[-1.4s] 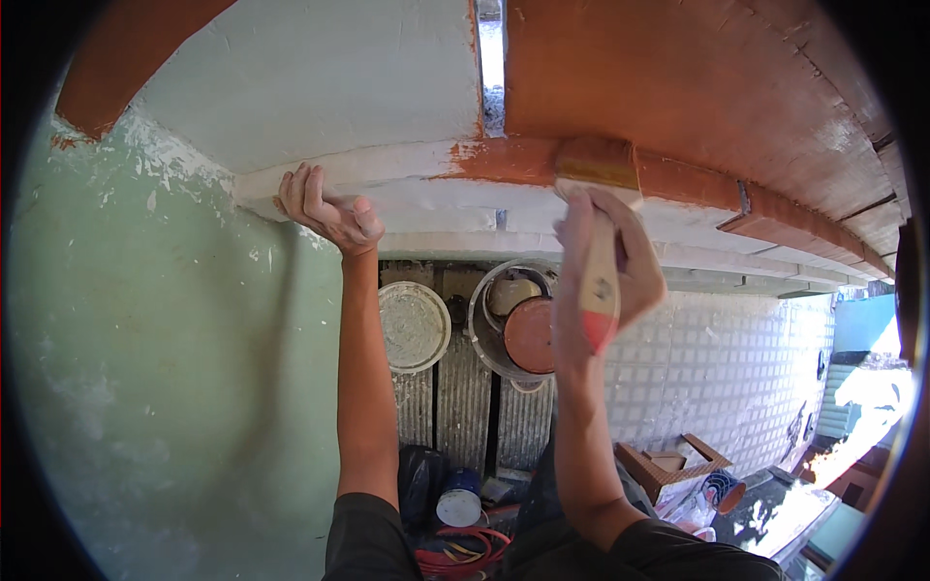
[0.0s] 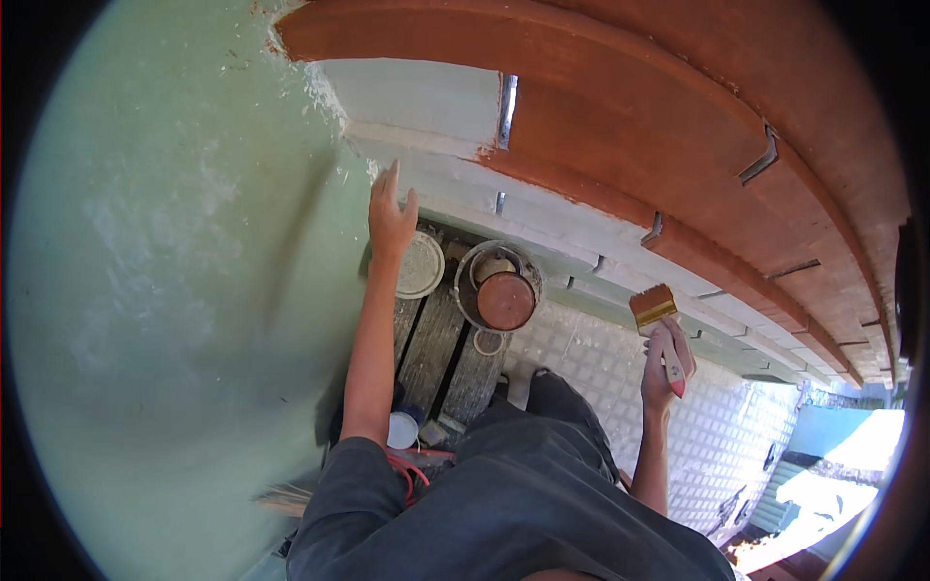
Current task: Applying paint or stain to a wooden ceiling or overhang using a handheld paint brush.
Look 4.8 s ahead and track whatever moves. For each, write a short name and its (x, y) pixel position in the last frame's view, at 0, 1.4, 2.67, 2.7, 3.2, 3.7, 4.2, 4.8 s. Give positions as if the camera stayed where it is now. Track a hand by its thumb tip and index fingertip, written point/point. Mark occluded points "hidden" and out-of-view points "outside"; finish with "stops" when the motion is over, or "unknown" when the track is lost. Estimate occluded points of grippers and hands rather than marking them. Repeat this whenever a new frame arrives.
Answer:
wooden paint brush with red tip: (664, 338) (623, 301) (623, 281) (619, 277) (598, 254) (602, 263) (617, 256) (610, 250)
left hand: (409, 193)/(397, 165) (543, 349)/(538, 340) (453, 424)/(450, 414) (451, 424)/(448, 414) (447, 417)/(445, 407) (462, 417)/(461, 404) (449, 420)/(449, 409) (462, 416)/(460, 404)
right hand: (659, 334)/(661, 322) (622, 308)/(625, 296) (600, 292)/(626, 275) (597, 289)/(623, 273) (584, 262)/(595, 251) (595, 274)/(603, 257) (600, 266)/(617, 254) (604, 267)/(608, 248)

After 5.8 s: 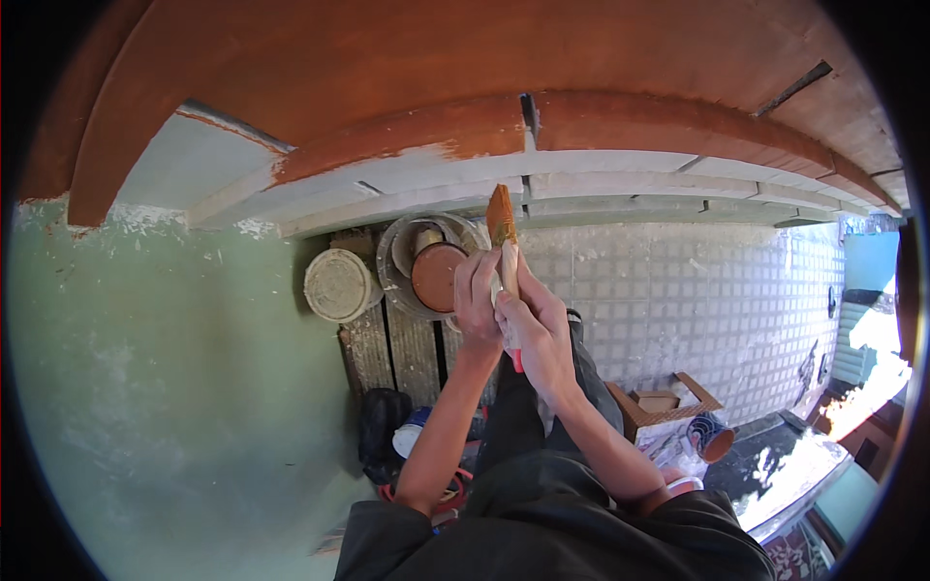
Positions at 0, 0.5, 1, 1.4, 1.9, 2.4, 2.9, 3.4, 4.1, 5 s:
wooden paint brush with red tip: (507, 269) (462, 257) (476, 205) (465, 175) (472, 210) (480, 182) (460, 212) (487, 180) (543, 209) (531, 217)
left hand: (515, 275)/(494, 251) (482, 247)/(463, 231) (497, 194)/(475, 178) (500, 152)/(484, 141) (478, 170)/(463, 169) (513, 156)/(496, 148) (475, 169)/(456, 168) (516, 150)/(496, 142) (557, 174)/(540, 168) (546, 193)/(530, 187)
right hand: (508, 291)/(503, 252) (567, 199)/(557, 189) (571, 213)/(533, 202) (575, 211)/(537, 199) (572, 208)/(538, 197) (574, 211)/(539, 198) (570, 210)/(536, 196) (574, 211)/(539, 196) stops

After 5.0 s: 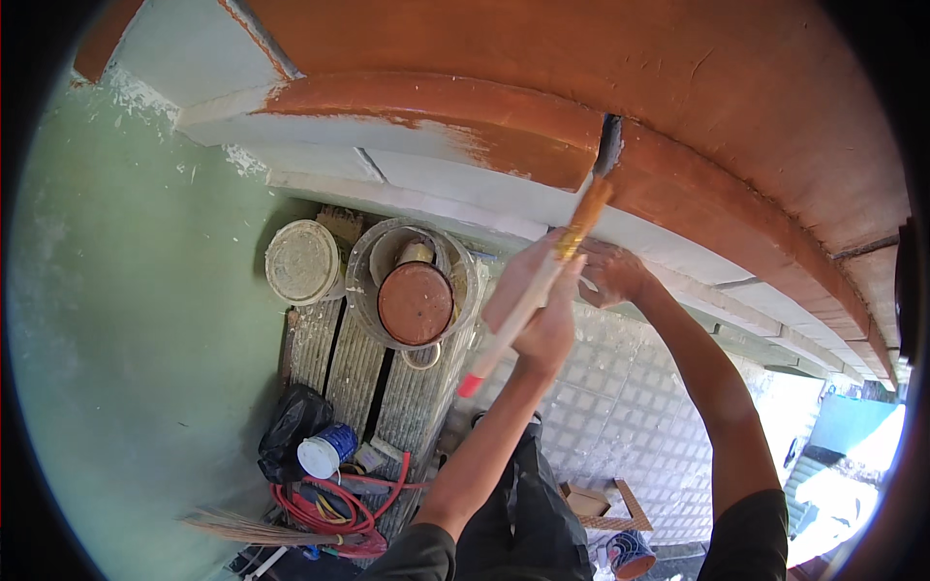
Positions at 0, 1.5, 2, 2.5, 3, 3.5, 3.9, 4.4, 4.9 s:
wooden paint brush with red tip: (541, 279) (546, 277) (302, 235) (462, 242) (571, 278) (326, 286) (387, 525) outside (642, 580)
left hand: (572, 255)/(555, 240) (565, 230)/(549, 219) (322, 193)/(316, 193) (492, 198)/(474, 191) (579, 230)/(562, 214) (346, 266)/(331, 258) (377, 517)/(384, 510) outside outside/(635, 578)
right hand: (583, 287)/(556, 257) (581, 288)/(553, 260) (581, 284)/(550, 256) (581, 285)/(552, 258) (583, 288)/(556, 260) (578, 281)/(550, 252) (584, 271)/(559, 244) (534, 279)/(506, 273) (512, 388)/(498, 389)

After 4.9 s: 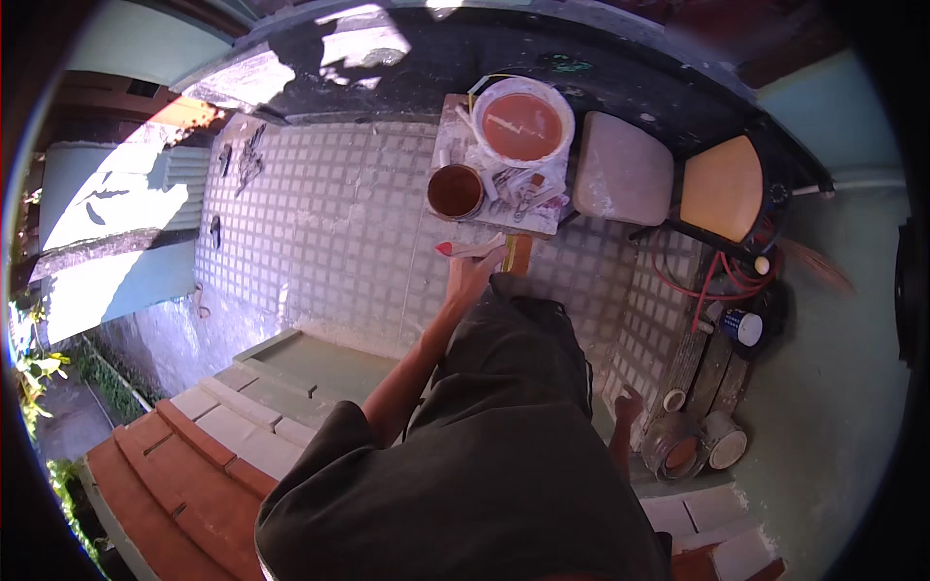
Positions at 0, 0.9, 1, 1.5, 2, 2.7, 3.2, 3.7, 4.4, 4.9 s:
wooden paint brush with red tip: (485, 251) (454, 262) (468, 261) (488, 249) (452, 191) (440, 208) (443, 206) stops
left hand: (495, 251)/(492, 248) (461, 258)/(458, 254) (473, 261)/(470, 253) (488, 277)/(480, 251) (423, 221)/(427, 222) (426, 222)/(433, 222) (425, 220)/(432, 221) (424, 219)/(426, 218) stops
right hand: (617, 394)/(622, 385) (517, 281)/(515, 269) (496, 277)/(492, 256) (483, 257)/(485, 247) (457, 193)/(453, 189) (444, 208)/(443, 205) (448, 208)/(448, 205) (447, 196)/(449, 196) stops

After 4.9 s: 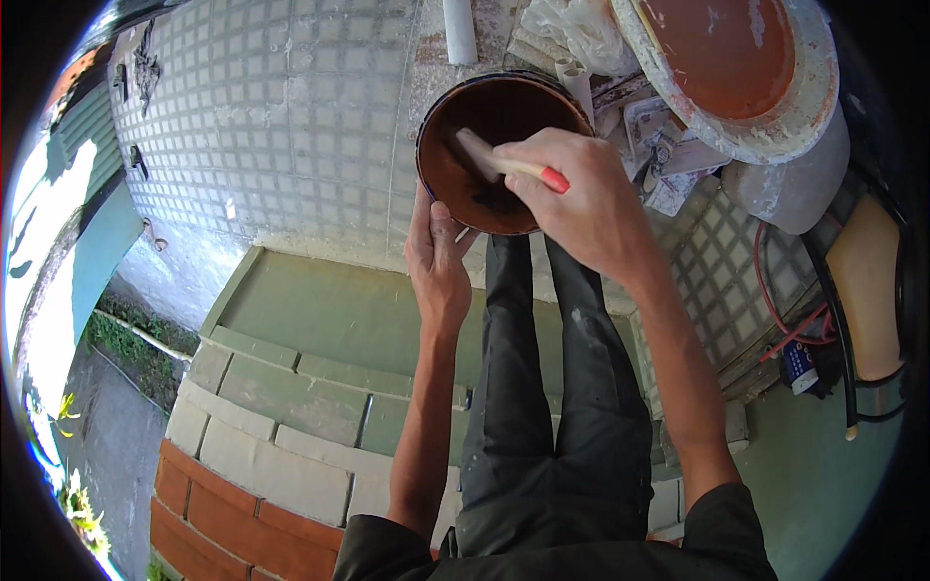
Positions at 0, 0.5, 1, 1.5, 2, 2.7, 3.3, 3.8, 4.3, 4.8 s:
wooden paint brush with red tip: (497, 163) (521, 168) (516, 191) (512, 146) (487, 162) (505, 187) (514, 192) (513, 177) (487, 167) (503, 155)
left hand: (434, 202)/(428, 171) (431, 202)/(425, 171) (434, 201)/(423, 167) (436, 201)/(411, 158) stops
right hand: (524, 174)/(515, 155) (548, 186)/(525, 162) (560, 198)/(531, 188) (538, 155)/(527, 133) (508, 170)/(515, 178) (535, 190)/(511, 167) (548, 195)/(513, 185) (545, 178)/(541, 176) (519, 155)/(544, 157) (523, 139)/(533, 178)

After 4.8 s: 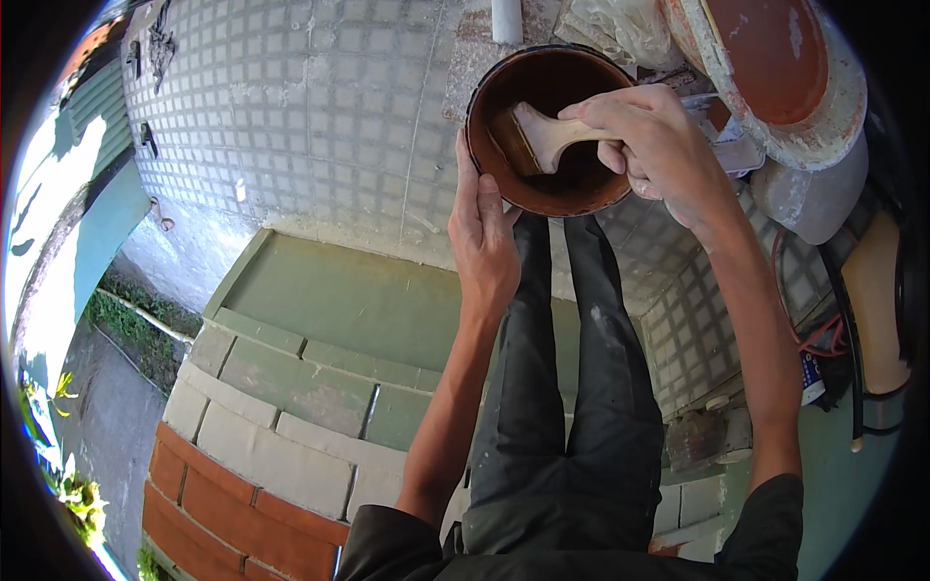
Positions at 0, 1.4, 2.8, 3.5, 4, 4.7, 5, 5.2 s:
wooden paint brush with red tip: (559, 134) (532, 141) (576, 157) (586, 155) (548, 140) (546, 142) (579, 104) (547, 144)
left hand: (485, 173)/(459, 133) (479, 176)/(456, 138) (475, 179)/(455, 138) (477, 176)/(464, 142) (473, 179)/(507, 163) (470, 176)/(496, 158) (476, 176)/(475, 148) (474, 173)/(497, 155)
right hand: (583, 119)/(588, 162) (547, 142)/(583, 158) (591, 175)/(579, 152) (624, 159)/(634, 159) (545, 108)/(559, 134) (540, 128)/(570, 139) (593, 91)/(580, 118) (565, 132)/(553, 153)

